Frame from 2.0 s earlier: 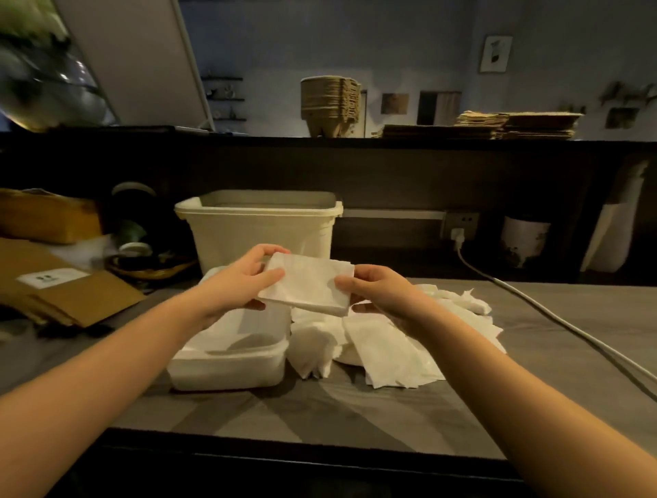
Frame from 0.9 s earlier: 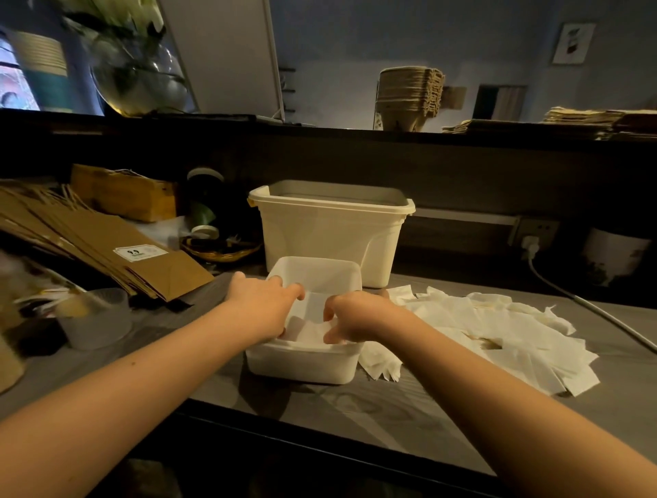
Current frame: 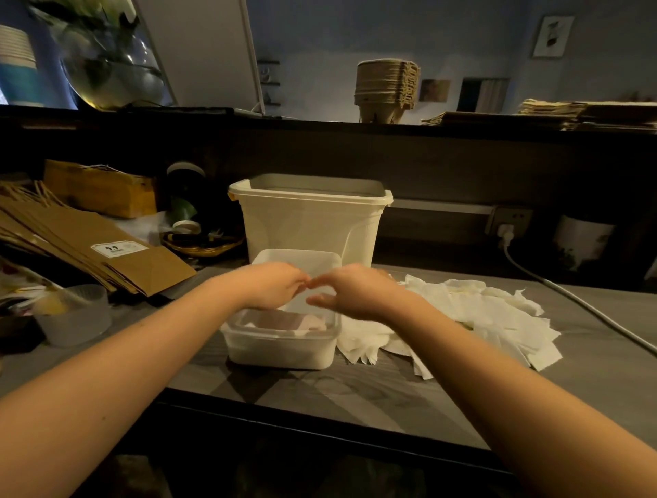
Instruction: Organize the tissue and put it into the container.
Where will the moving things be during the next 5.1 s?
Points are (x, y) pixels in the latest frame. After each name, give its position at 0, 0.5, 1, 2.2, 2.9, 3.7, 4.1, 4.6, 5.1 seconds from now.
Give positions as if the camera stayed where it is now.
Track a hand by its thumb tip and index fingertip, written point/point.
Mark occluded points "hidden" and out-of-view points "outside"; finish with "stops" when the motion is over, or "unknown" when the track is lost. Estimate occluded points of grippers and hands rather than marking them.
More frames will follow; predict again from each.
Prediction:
gathered bunch of white tissues: hidden (437, 326) (432, 326) (458, 305) (459, 309) (444, 318) stops
left hand: (306, 282)/(314, 283) (433, 312)/(438, 299) (419, 319)/(407, 302) (443, 286)/(433, 274) (454, 285)/(447, 272) (449, 303)/(438, 297) (444, 297)/(446, 287) (436, 304)/(429, 286) (446, 307)/(455, 285)
right hand: (303, 296)/(303, 281) (448, 322)/(441, 315) (443, 309)/(452, 319) (470, 286)/(480, 267) (456, 290)/(440, 293) (453, 320)/(449, 298) (454, 324)/(449, 294) (455, 321)/(447, 297) (453, 320)/(451, 316)

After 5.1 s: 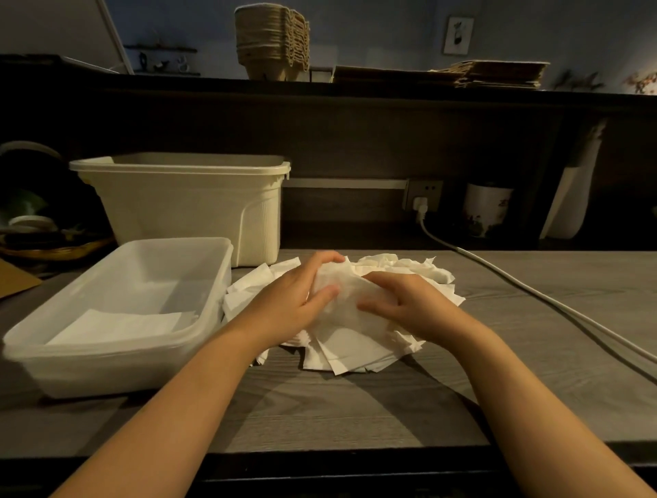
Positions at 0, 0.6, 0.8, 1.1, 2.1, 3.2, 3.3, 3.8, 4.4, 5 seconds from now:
gathered bunch of white tissues: (342, 294) (339, 271) (343, 263) (318, 263) (320, 287) (313, 277) (313, 280) (320, 282) (315, 282) (308, 271)
loose handful of white tissues: hidden hidden hidden (388, 282) (400, 290) (384, 258) (382, 257) (366, 258) (359, 283) (389, 268)
left hand: (341, 283)/(350, 257) (330, 259)/(321, 235) (334, 262)/(310, 221) (306, 252)/(308, 217) (313, 260)/(323, 260) (306, 259)/(304, 243) (305, 263)/(299, 245) (312, 260)/(320, 236) (304, 242)/(310, 244) (295, 235)/(303, 244)
right hand: (353, 297)/(352, 293) (355, 278)/(354, 282) (358, 272)/(356, 278) (387, 251)/(378, 262) (397, 284)/(410, 255) (391, 251)/(383, 256) (390, 250)/(383, 255) (369, 258)/(368, 255) (352, 274)/(354, 264) (394, 247)/(385, 234)

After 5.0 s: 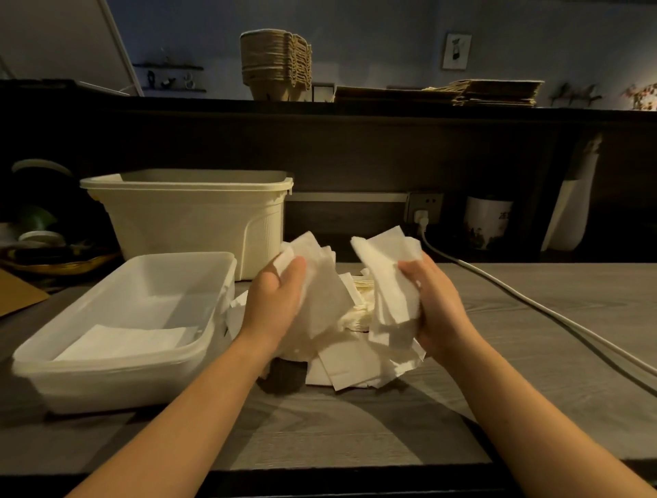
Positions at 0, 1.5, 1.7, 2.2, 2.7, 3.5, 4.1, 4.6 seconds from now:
gathered bunch of white tissues: (311, 285) (322, 278) (327, 273) (342, 290) (347, 316) stops
left hand: (298, 251)/(306, 259) (330, 265)/(320, 248) (335, 270)/(308, 232) (334, 284)/(324, 244) (353, 314)/(358, 274) (342, 294)/(346, 292) (346, 298)/(345, 295) (351, 308)/(358, 280)
right hand: (395, 262)/(386, 249) (342, 285)/(335, 289) (344, 281)/(339, 269) (360, 282)/(364, 278) (353, 312)/(344, 264) (366, 287)/(366, 285) (372, 284)/(367, 281) (363, 281)/(356, 252)

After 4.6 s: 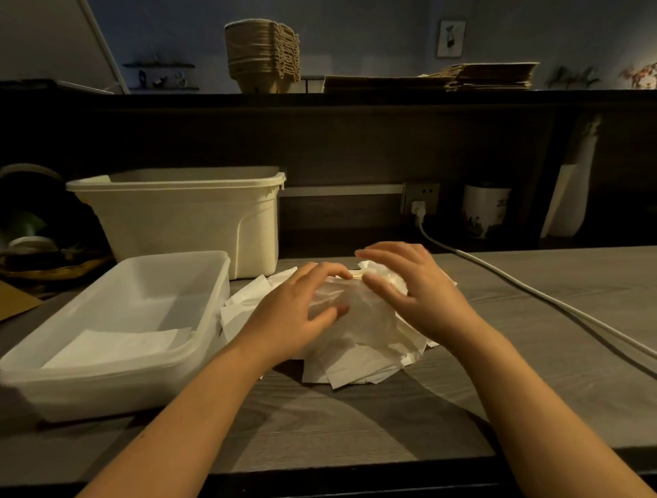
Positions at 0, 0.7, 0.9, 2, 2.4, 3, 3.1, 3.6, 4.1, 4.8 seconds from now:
gathered bunch of white tissues: (347, 313) (347, 312) (346, 313) (342, 307) (336, 293) (334, 262) (332, 263) (336, 274) (345, 279) (357, 281)
left hand: (347, 303)/(353, 274) (342, 299)/(348, 260) (333, 288)/(343, 269) (352, 323)/(351, 259) (332, 284)/(326, 267) (330, 285)/(329, 261) (319, 273)/(322, 263) (331, 259)/(332, 252) (340, 263)/(338, 247) (357, 282)/(328, 241)
right hand: (357, 275)/(351, 245) (355, 287)/(342, 263) (373, 279)/(346, 261) (344, 324)/(342, 314) (358, 290)/(365, 285) (364, 270)/(359, 266) (359, 280)/(355, 281) (330, 286)/(330, 270) (327, 288)/(328, 264) (354, 271)/(341, 259)

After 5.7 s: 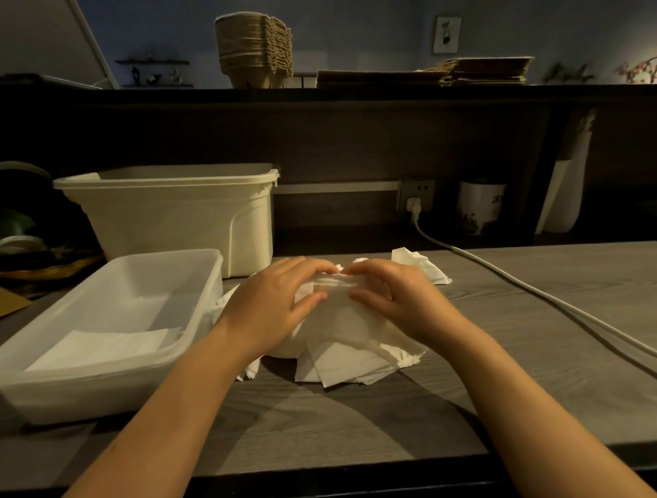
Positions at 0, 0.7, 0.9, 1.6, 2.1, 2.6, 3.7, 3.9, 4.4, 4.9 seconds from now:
gathered bunch of white tissues: (340, 307) (337, 315) (340, 314) (353, 326) (355, 319) (353, 318) (352, 292) (350, 293) (337, 286) (352, 302)
left hand: (329, 290)/(341, 264) (337, 310)/(323, 270) (332, 305)/(320, 268) (340, 317)/(333, 297) (341, 308)/(334, 291) (342, 304)/(348, 267) (341, 299)/(336, 272) (342, 278)/(342, 263) (334, 266)/(321, 242) (350, 285)/(345, 265)
right hand: (348, 286)/(336, 262) (340, 307)/(336, 289) (343, 312)/(346, 289) (366, 331)/(363, 305) (372, 321)/(372, 306) (364, 312)/(350, 277) (363, 307)/(358, 284) (355, 308)/(350, 276) (341, 283)/(333, 273) (349, 297)/(354, 267)

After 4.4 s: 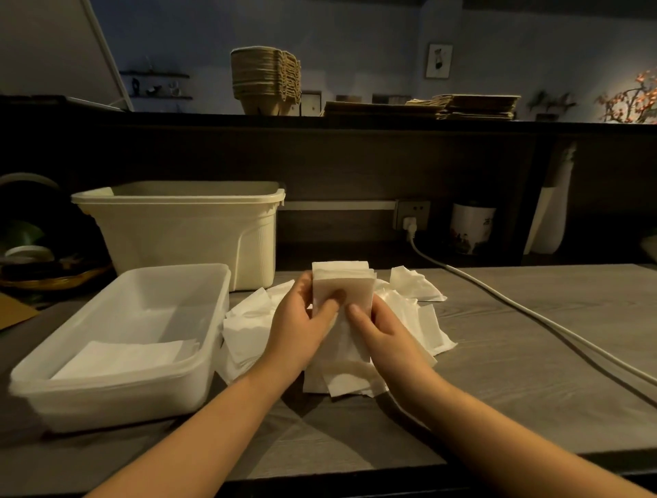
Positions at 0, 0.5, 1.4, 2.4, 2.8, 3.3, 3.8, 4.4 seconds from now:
gathered bunch of white tissues: (343, 303) (356, 318) (350, 297) (354, 334) (353, 340) stops
left hand: (340, 284)/(329, 262) (354, 302)/(351, 284) (349, 297)/(340, 274) (356, 322)/(349, 275) (354, 322)/(349, 292) (355, 336)/(348, 291) (351, 333)/(351, 311) (343, 333)/(333, 326)
right hand: (347, 300)/(338, 291) (353, 313)/(358, 285) (363, 298)/(383, 264) (367, 347)/(366, 315) (364, 333)/(355, 311) (371, 340)/(370, 329) (372, 338)/(372, 329) (377, 341)/(377, 336)

